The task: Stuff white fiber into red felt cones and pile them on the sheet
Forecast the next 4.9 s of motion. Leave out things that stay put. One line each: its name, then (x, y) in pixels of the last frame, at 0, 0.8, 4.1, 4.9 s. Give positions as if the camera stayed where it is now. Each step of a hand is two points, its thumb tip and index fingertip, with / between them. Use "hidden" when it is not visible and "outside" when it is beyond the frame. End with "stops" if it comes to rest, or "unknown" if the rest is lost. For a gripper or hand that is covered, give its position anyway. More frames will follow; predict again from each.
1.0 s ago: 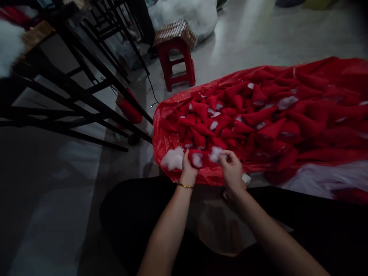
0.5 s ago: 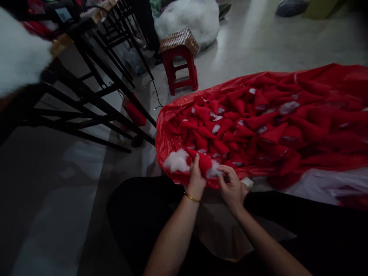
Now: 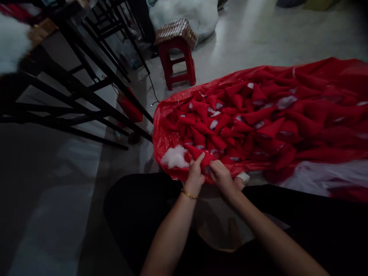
red felt cone: (201, 157) (211, 162) (210, 163) (262, 161)
left hand: (206, 153)/(202, 152) (210, 155)/(209, 153) (207, 155)/(207, 156) (228, 160)/(233, 162)
right hand: (210, 168)/(204, 168) (213, 178)/(211, 177) (215, 179)/(206, 171) (278, 170)/(270, 168)

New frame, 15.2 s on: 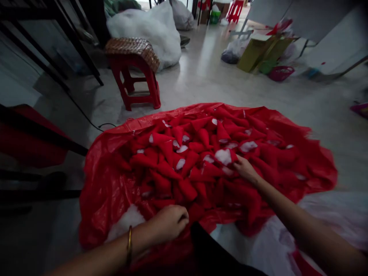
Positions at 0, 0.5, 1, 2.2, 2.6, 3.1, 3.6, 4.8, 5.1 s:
red felt cone: (228, 157) (219, 208) (314, 247) hidden hidden hidden hidden hidden hidden
red felt cone: hidden (231, 166) (231, 166) (229, 158) (245, 164) (226, 185) hidden hidden hidden
left hand: (184, 219)/(189, 224) (210, 200)/(215, 205) (210, 204)/(215, 203) unknown
right hand: (226, 160)/(222, 156) (212, 206)/(207, 185) (307, 239)/(296, 216) (223, 161)/(223, 152) (241, 166)/(243, 159) (226, 197)/(222, 170) outside/(344, 248) (274, 224)/(264, 212) (273, 209)/(265, 196)

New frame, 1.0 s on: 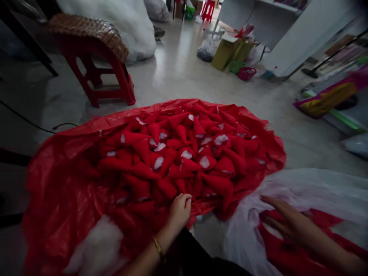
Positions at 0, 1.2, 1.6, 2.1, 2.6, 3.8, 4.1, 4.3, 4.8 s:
red felt cone: (206, 160) (206, 154) (219, 158) (200, 181) hidden hidden hidden hidden hidden
red felt cone: hidden hidden hidden hidden hidden (182, 171) (181, 172) (181, 183) (180, 190)
red felt cone: (186, 156) (186, 156) (186, 156) (186, 156) (186, 156) (186, 156) (186, 156) (186, 155) (224, 166)
right hand: (268, 216)/(259, 199) (201, 157)/(201, 149) (216, 160)/(217, 154) (202, 192)/(198, 166) (304, 237)/(292, 218) (243, 210)/(235, 200) (242, 196)/(236, 185) (184, 160)/(181, 149) (224, 160)/(220, 159)

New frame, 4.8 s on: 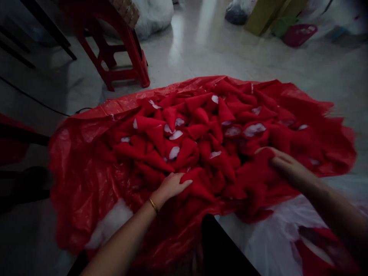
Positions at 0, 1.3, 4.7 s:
right hand: (265, 156)/(256, 154) (258, 193)/(246, 170) unknown

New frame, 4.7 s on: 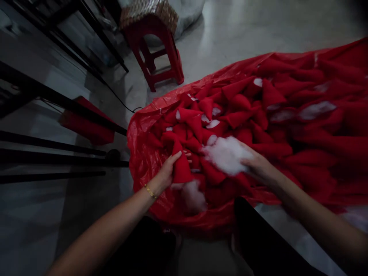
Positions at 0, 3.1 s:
left hand: (182, 154)/(187, 155) (174, 159)/(180, 161)

